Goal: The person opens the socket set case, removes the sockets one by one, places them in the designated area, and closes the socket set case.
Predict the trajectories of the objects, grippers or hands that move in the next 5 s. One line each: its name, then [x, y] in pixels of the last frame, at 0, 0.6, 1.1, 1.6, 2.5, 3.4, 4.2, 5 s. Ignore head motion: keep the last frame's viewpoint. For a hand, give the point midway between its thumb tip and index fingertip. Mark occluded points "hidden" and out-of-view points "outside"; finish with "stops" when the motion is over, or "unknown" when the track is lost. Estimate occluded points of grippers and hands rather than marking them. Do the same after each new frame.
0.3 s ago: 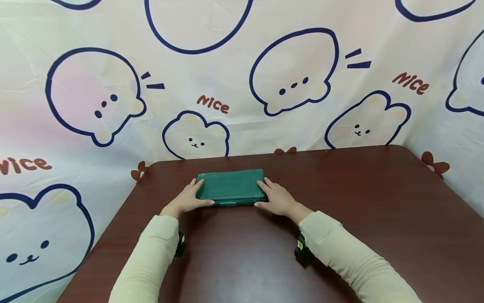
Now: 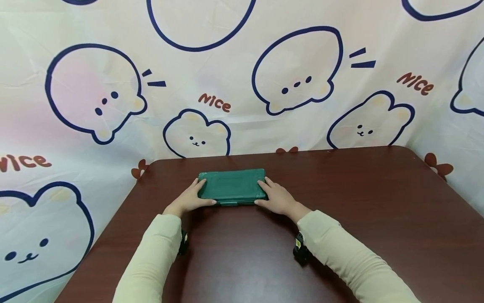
green plastic socket set case: [231, 188] [233, 187] [237, 190] [256, 201] [291, 220] stops
right hand: [251, 191] [251, 189] [257, 193] [278, 205] [319, 227] [303, 240] [295, 244] [289, 238]

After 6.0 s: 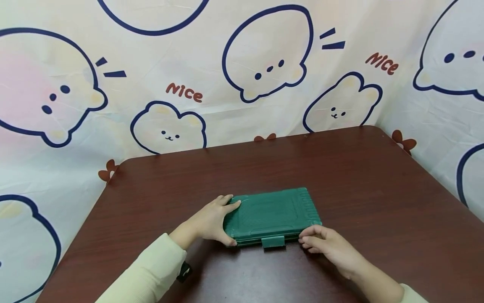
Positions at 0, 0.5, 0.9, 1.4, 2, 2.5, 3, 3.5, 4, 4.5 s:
green plastic socket set case: [271, 217] [267, 221] [265, 223] [266, 222] [265, 214] [264, 208] stops
left hand: [234, 221] [231, 223] [227, 221] [213, 221] [221, 232] [223, 227] [224, 225] [228, 225] unknown
right hand: [295, 237] [300, 229] [300, 224] [299, 199] [295, 174] [291, 157] [287, 160] [283, 165] [281, 171] [280, 172]

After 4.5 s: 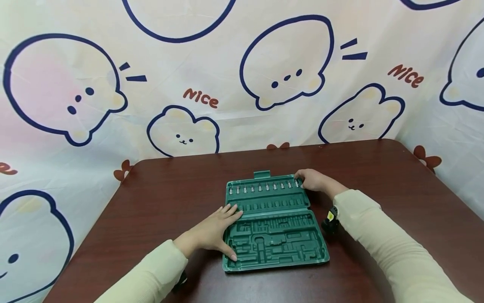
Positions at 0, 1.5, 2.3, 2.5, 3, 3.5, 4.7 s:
small silver bit socket: [297, 183] [304, 180] [326, 190] stops
right hand: [293, 182] [301, 174] [317, 186] [317, 187] [319, 185] [302, 177] [283, 181]

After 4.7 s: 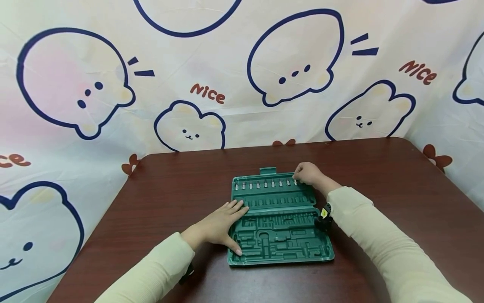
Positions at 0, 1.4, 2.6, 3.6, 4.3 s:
small silver bit socket: [295, 181] [335, 181] [339, 186] hidden hidden
right hand: [289, 178] [328, 173] [333, 180] [295, 174] [283, 179]

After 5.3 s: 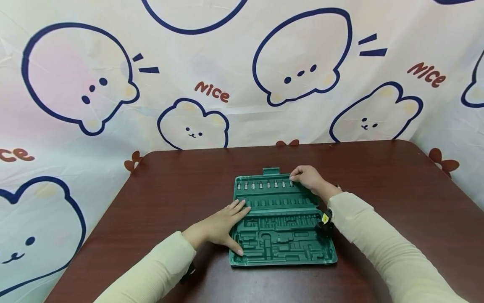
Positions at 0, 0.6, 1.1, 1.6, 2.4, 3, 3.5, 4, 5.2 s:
small silver bit socket: [291, 183] [312, 178] [342, 183] [348, 187] stops
small silver bit socket: [284, 183] [284, 183] [284, 183] [284, 183] [284, 183] [284, 183] [284, 183] [283, 183] [291, 174]
right hand: [286, 177] [306, 171] [336, 174] [341, 181] [337, 176] [296, 173] [279, 178] [276, 179] [287, 168]

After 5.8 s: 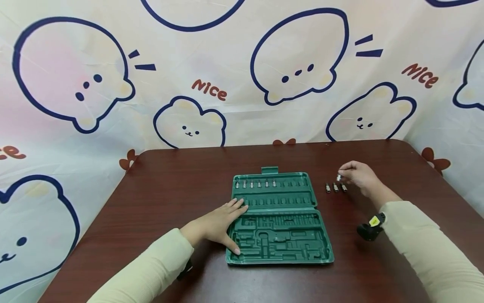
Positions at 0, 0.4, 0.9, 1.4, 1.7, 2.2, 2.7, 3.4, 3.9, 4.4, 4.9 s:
small silver bit socket: [339, 178] [351, 186] stops
small silver bit socket: [275, 183] [275, 183] [275, 183] [275, 183] [275, 183] [275, 183] [275, 183] [274, 183] [274, 182] [275, 182] [293, 172]
right hand: [334, 170] [345, 179] [344, 182] [344, 176] [320, 169] [281, 171] [269, 177] [269, 177] [269, 175] [270, 172] [288, 164]

